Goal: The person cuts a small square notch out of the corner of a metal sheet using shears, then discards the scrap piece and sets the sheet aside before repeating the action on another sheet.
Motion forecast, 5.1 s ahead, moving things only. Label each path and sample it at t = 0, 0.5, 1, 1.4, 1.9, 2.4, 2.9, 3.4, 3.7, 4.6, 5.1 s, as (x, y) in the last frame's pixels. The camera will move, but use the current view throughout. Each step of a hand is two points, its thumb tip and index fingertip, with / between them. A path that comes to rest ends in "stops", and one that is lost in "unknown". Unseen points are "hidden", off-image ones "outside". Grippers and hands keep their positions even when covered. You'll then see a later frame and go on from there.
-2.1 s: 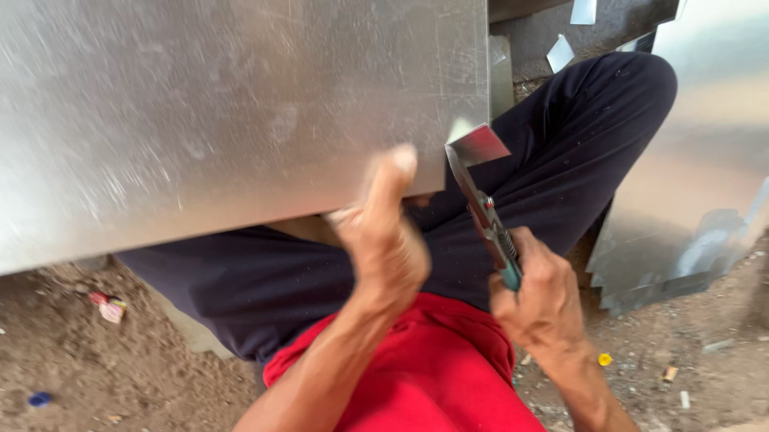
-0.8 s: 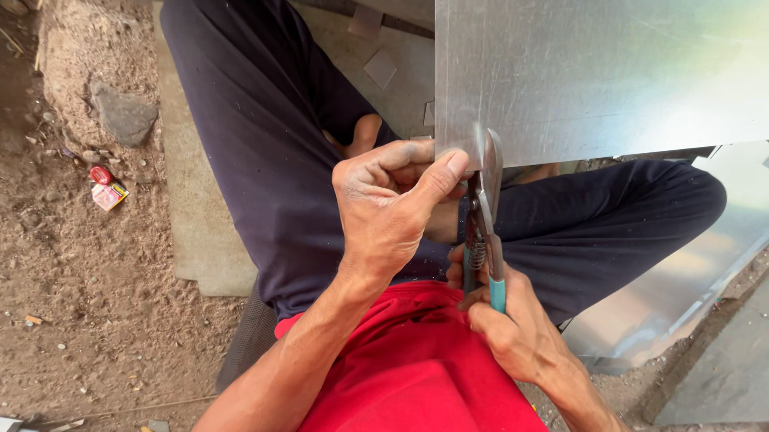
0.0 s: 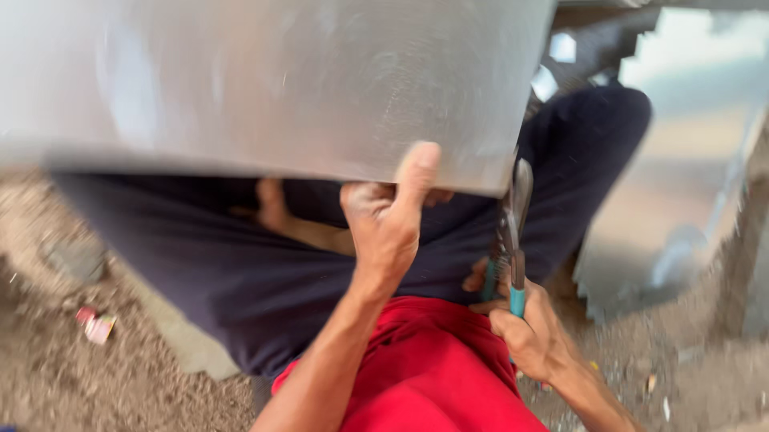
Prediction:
tin snips with teal handles: (512, 242) (519, 213) (517, 227) (476, 233) (389, 237) (381, 210) (410, 225) (500, 202) (504, 201) (471, 222) (396, 214)
shiny scratched metal sheet: (270, 84) (340, 92) (298, 88) (233, 93) (342, 47) (316, 77) (360, 72) (309, 101) (321, 103) (232, 88) (361, 54)
left hand: (419, 151)/(430, 168) (508, 153)/(506, 143) (515, 141)/(506, 130) (124, 198)/(129, 186) (257, 185)/(266, 171) (259, 191)/(265, 172) (230, 110)/(257, 118) (469, 136)/(471, 126) (475, 142)/(475, 130) (91, 192)/(126, 175) (291, 175)/(299, 165)
right hand: (497, 317)/(470, 274) (501, 291)/(480, 253) (523, 277)/(517, 268) (477, 288)/(474, 286) (414, 323)/(382, 281) (404, 291)/(381, 267) (451, 292)/(433, 280) (486, 286)/(461, 243) (494, 282)/(477, 261) (473, 278)/(467, 279) (425, 299)/(390, 257)

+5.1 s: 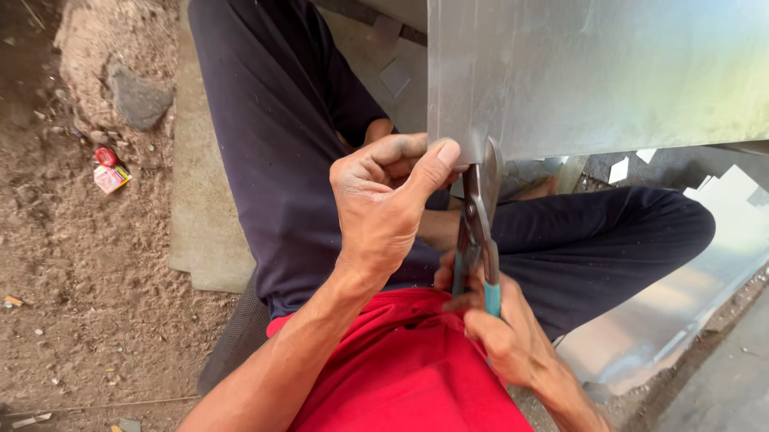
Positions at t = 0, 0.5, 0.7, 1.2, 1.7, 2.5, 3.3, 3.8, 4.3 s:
tin snips with teal handles: (479, 228) (485, 216) (476, 222) (575, 292) (577, 271) (553, 274) (595, 410) (624, 293) (505, 216)
shiny scratched metal sheet: (598, 74) (591, 93) (577, 101) (404, 66) (408, 84) (415, 11) (664, 326) (663, 297) (663, 297)
left hand: (448, 148)/(451, 142) (452, 145)/(449, 148) (458, 52)/(433, 108) (610, 209)/(600, 199) (630, 218)/(624, 208) (531, 147)/(523, 124) (683, 396)/(666, 371) outside (458, 68)/(457, 59)
right hand: (478, 320)/(449, 264) (478, 288)/(472, 286) (475, 290)/(471, 289) (539, 349)/(524, 295) (547, 329)/(533, 297) (532, 338)/(516, 323) (588, 422)/(578, 398) (572, 338)/(561, 316) (484, 284)/(473, 275)

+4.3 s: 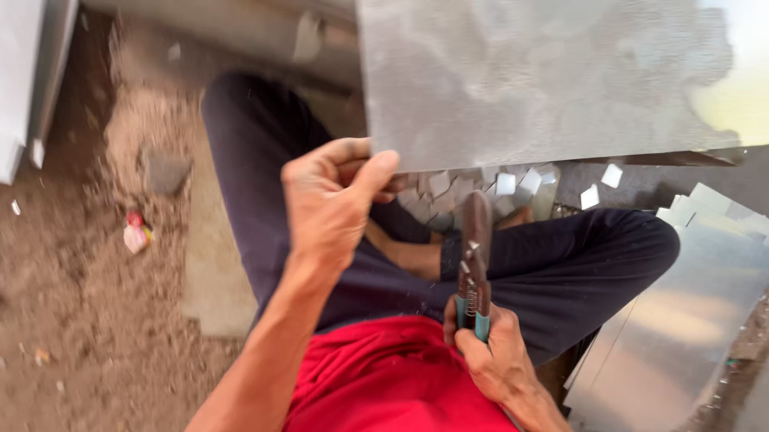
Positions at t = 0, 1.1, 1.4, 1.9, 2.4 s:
tin snips with teal handles: (473, 266) (441, 238) (492, 288) (533, 280) (525, 272)
metal sheet with mottled stain: (559, 78) (522, 121) (440, 131) (374, 143) (367, 146)
left hand: (391, 160)/(393, 153) (386, 109)/(377, 148) (412, 142)/(417, 185) (542, 221)/(537, 207) (534, 225)/(528, 212)
right hand: (462, 332)/(452, 324) (436, 304)/(436, 304) (511, 358)/(476, 308) (507, 347)/(491, 297) (500, 325)/(491, 318)

